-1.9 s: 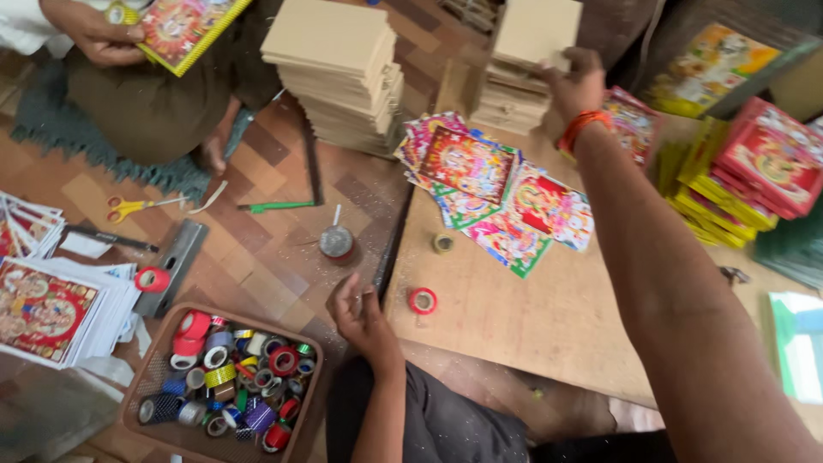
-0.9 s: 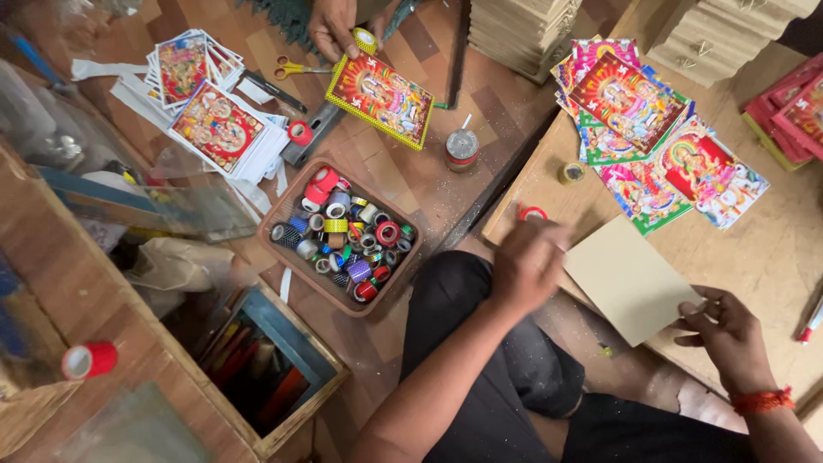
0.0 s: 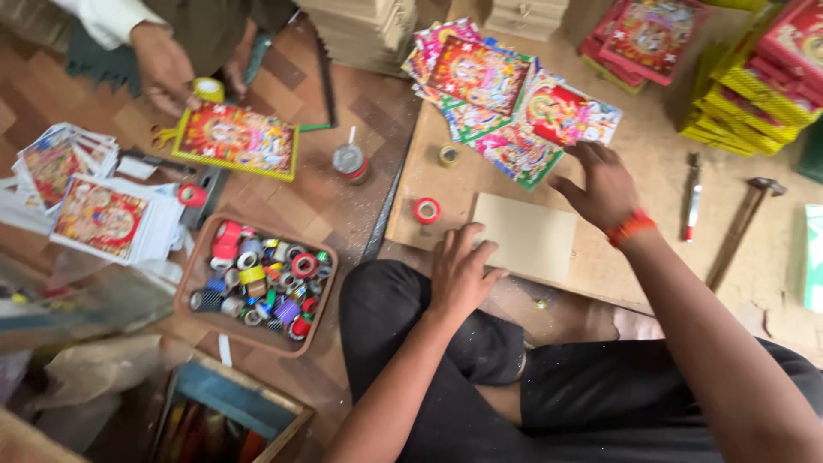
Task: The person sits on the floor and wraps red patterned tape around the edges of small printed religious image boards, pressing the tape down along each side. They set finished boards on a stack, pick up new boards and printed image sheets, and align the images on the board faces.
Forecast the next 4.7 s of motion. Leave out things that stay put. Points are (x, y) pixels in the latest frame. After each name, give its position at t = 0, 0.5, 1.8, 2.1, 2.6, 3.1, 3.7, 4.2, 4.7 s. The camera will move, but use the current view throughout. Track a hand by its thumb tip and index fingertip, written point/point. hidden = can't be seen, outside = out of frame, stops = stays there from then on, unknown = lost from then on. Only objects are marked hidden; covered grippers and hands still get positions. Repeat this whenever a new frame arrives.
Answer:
red and white printed goddess sheet: (571, 116) (570, 118) (584, 131) (531, 224) (524, 247) (522, 242) (525, 248) stops
left hand: (504, 275)/(495, 246) (499, 254)/(492, 239) (470, 242)/(467, 232) (485, 253)/(467, 226) (481, 278)/(485, 251) (480, 275)/(483, 252) (478, 268)/(473, 258) (479, 276)/(478, 244) (475, 274)/(476, 239)
right hand: (552, 180)/(568, 147) (563, 138)/(575, 78) (601, 90)/(599, 81) (585, 228)/(582, 214) (554, 299)/(561, 273) (558, 291)/(559, 274) (558, 298)/(557, 281) (754, 259)/(805, 236) (773, 295)/outside

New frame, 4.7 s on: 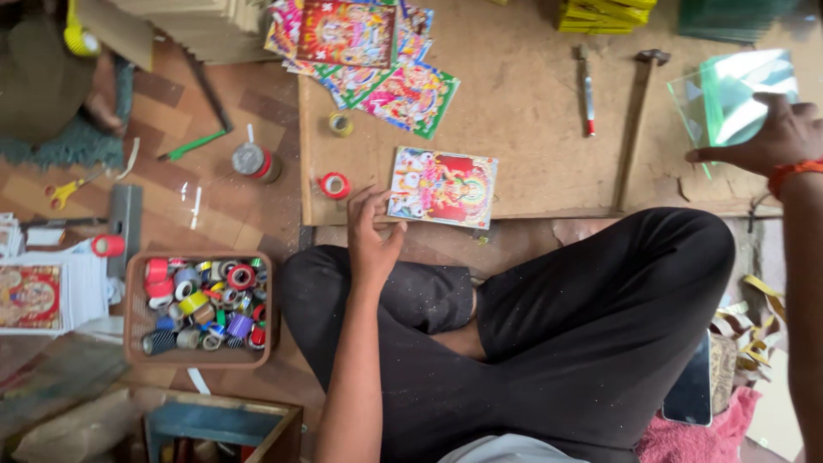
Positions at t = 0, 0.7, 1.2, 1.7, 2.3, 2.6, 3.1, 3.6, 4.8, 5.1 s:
red patterned tape roll: (334, 185) (334, 185) (334, 185) (334, 185) (334, 185) (334, 185) (334, 185) (334, 185) (403, 221) (465, 250)
clear glass pane: (727, 118) (569, 148) (441, 187) (445, 188) (447, 197) stops
left hand: (401, 225)/(389, 192) (375, 206)/(364, 193) (408, 228)/(400, 200) (402, 220)/(397, 203) (401, 217)/(388, 183) (402, 217)/(396, 182) (400, 219)/(395, 188) (409, 188)/(403, 162) (416, 233)/(401, 206) (471, 269)/(449, 240)
right hand: (680, 158)/(762, 92) (537, 190)/(539, 121) (483, 220)/(465, 169) (503, 189)/(492, 169) (504, 218)/(496, 199) (503, 216)/(497, 202) (510, 211)/(494, 173) (503, 242)/(532, 191) (484, 256)/(483, 234) (476, 265)/(483, 259)

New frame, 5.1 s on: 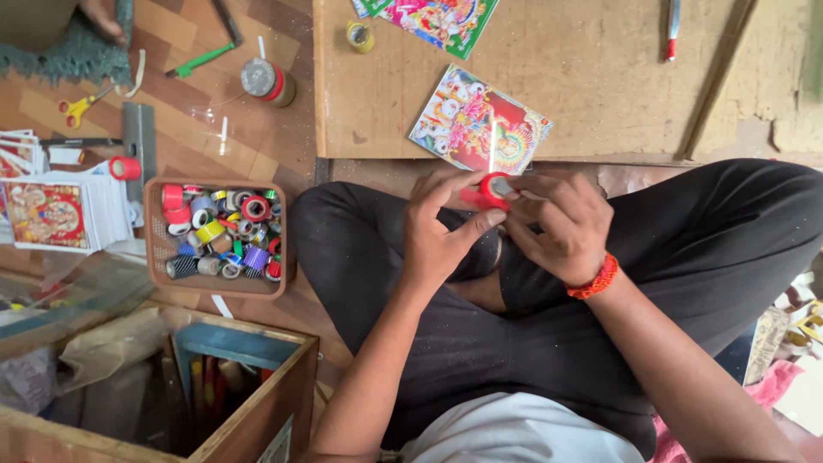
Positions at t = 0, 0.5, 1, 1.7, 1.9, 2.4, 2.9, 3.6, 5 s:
red patterned tape roll: (496, 190) (518, 226) (524, 219) (517, 223) (518, 218) (522, 215) (514, 212) (511, 210) (524, 215)
plain tan backing board: (481, 125) (481, 125) (481, 125) (481, 125) (481, 125) (481, 125) (481, 125) (481, 125) (482, 148)
red and white printed goddess sheet: (481, 125) (481, 125) (481, 125) (481, 125) (481, 125) (481, 125) (481, 125) (481, 125) (482, 145)
clear glass pane: (481, 125) (481, 125) (481, 125) (481, 125) (481, 125) (481, 125) (481, 125) (481, 125) (482, 145)
left hand: (501, 213)/(478, 178) (409, 148)/(401, 156) (408, 137)/(399, 147) (410, 137)/(398, 146) (410, 138)/(398, 147) (412, 138)/(400, 149) (412, 139)/(400, 149) (413, 138)/(402, 146) (430, 161)/(420, 133)
right hand: (507, 208)/(516, 203) (517, 243)/(518, 218) (518, 230)/(520, 206) (514, 238)/(503, 206) (522, 234)/(503, 203) (527, 231)/(509, 199) (525, 232)/(508, 198) (509, 195)/(503, 159) (509, 192)/(506, 169)

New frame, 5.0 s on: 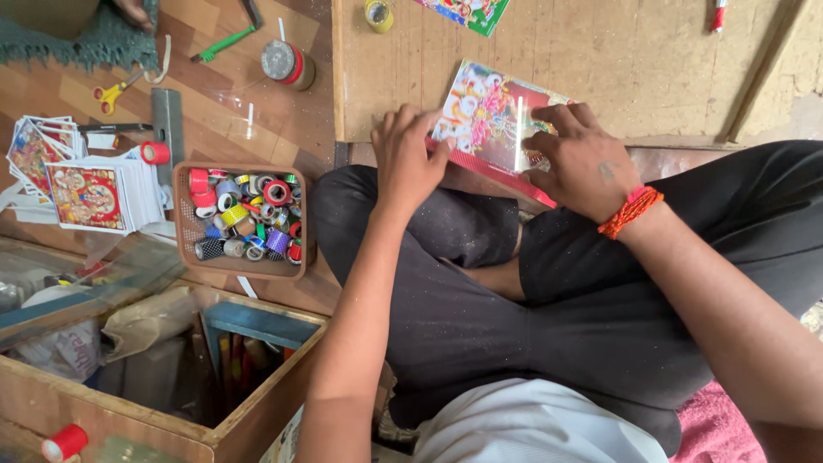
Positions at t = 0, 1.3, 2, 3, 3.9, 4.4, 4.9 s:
red patterned tape roll: (547, 199) hidden hidden (664, 151) (516, 143) (504, 167) (509, 172)
plain tan backing board: (504, 129) (507, 127) (511, 126) (563, 137) (579, 201) (585, 207) (626, 222)
red and white printed goddess sheet: (504, 126) (507, 127) (511, 126) (563, 137) (570, 210) (579, 214) (577, 217)
clear glass pane: (504, 126) (507, 127) (511, 126) (563, 137) (573, 207) (579, 212) (626, 225)
left hand: (450, 143)/(439, 115) (432, 154)/(456, 126) (429, 155)/(452, 127) (434, 198)/(435, 160) (547, 161)/(527, 136) (525, 222)/(504, 116) (579, 214)/(510, 129)
right hand: (531, 176)/(529, 151) (519, 189)/(507, 135) (444, 154)/(432, 78) (561, 176)/(571, 161) (607, 240)/(633, 222) (622, 240)/(642, 218) (583, 235)/(592, 196)

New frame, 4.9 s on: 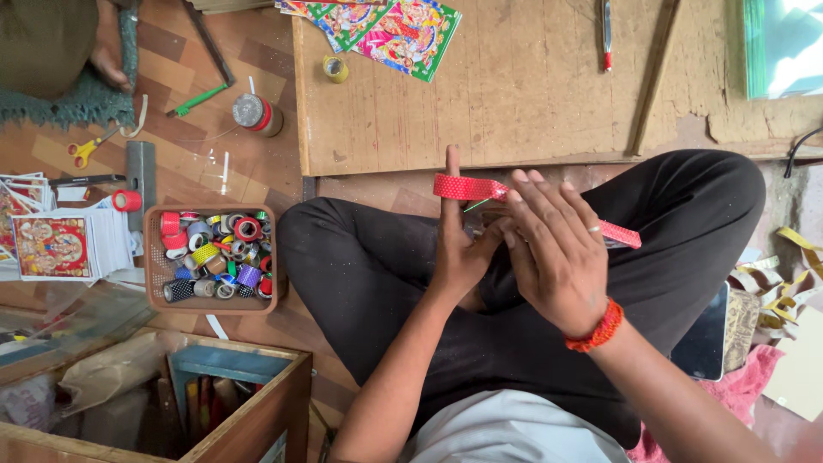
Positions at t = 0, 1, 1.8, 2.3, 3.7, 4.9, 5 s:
red patterned tape roll: (450, 186) (414, 187) (420, 202) (395, 203) (387, 171) (370, 201) (353, 196)
plain tan backing board: (553, 221) (514, 222) (512, 240) (499, 238) (508, 234) (445, 268) (432, 259)
red and white printed goddess sheet: (515, 224) (516, 229) (517, 249) (501, 245) (506, 241) (446, 272) (430, 263)
clear glass pane: (553, 224) (516, 228) (517, 248) (502, 244) (506, 241) (446, 272) (430, 263)
left hand: (513, 217)/(448, 150) (476, 216)/(411, 159) (467, 238)/(429, 170) (458, 234)/(400, 165) (451, 183)/(395, 123) (411, 214)/(373, 165) (399, 207)/(353, 158)
right hand: (512, 230)/(510, 193) (582, 236)/(586, 226) (590, 257)/(622, 256) (584, 248)/(690, 226) (507, 239)/(519, 218) (428, 232)/(416, 192) (428, 235)/(412, 179)

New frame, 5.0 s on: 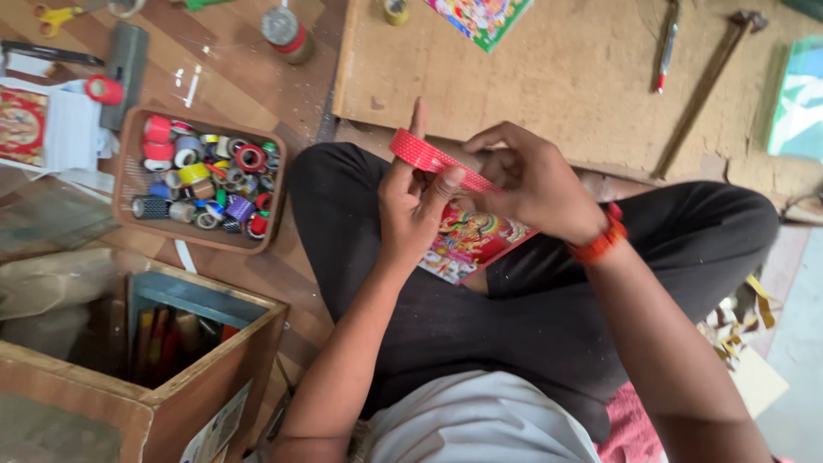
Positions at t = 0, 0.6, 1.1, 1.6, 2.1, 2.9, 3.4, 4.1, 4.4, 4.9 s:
red patterned tape roll: (410, 148) (376, 129) (375, 131) (351, 151) (358, 149) (353, 154) (358, 154) (353, 154) stops
plain tan backing board: (473, 231) (452, 173) (452, 177) (443, 182) stops
red and white printed goddess sheet: (471, 235) (459, 207) (451, 185) hidden hidden hidden hidden hidden hidden hidden
clear glass pane: (471, 235) (452, 176) (451, 184) stops
thin metal blade: hidden hidden hidden hidden hidden (523, 150) (519, 172) (512, 175) (529, 153) hidden
left hand: (459, 170)/(418, 108) (441, 141)/(375, 80) (441, 145)/(377, 90) (421, 166)/(344, 108) (423, 164)/(356, 109) (423, 168)/(350, 113) (427, 169)/(354, 111) (421, 168)/(352, 111) (424, 169)/(356, 113) (421, 166)/(345, 111)
right hand: (472, 207)/(470, 146) (462, 184)/(473, 146) (518, 210)/(507, 181) (595, 106)/(611, 80) (613, 37)/(625, 16) (483, 168)/(502, 154) (478, 166)/(490, 159) (485, 179)/(499, 170) (513, 154)/(529, 147) (478, 214)/(485, 189)

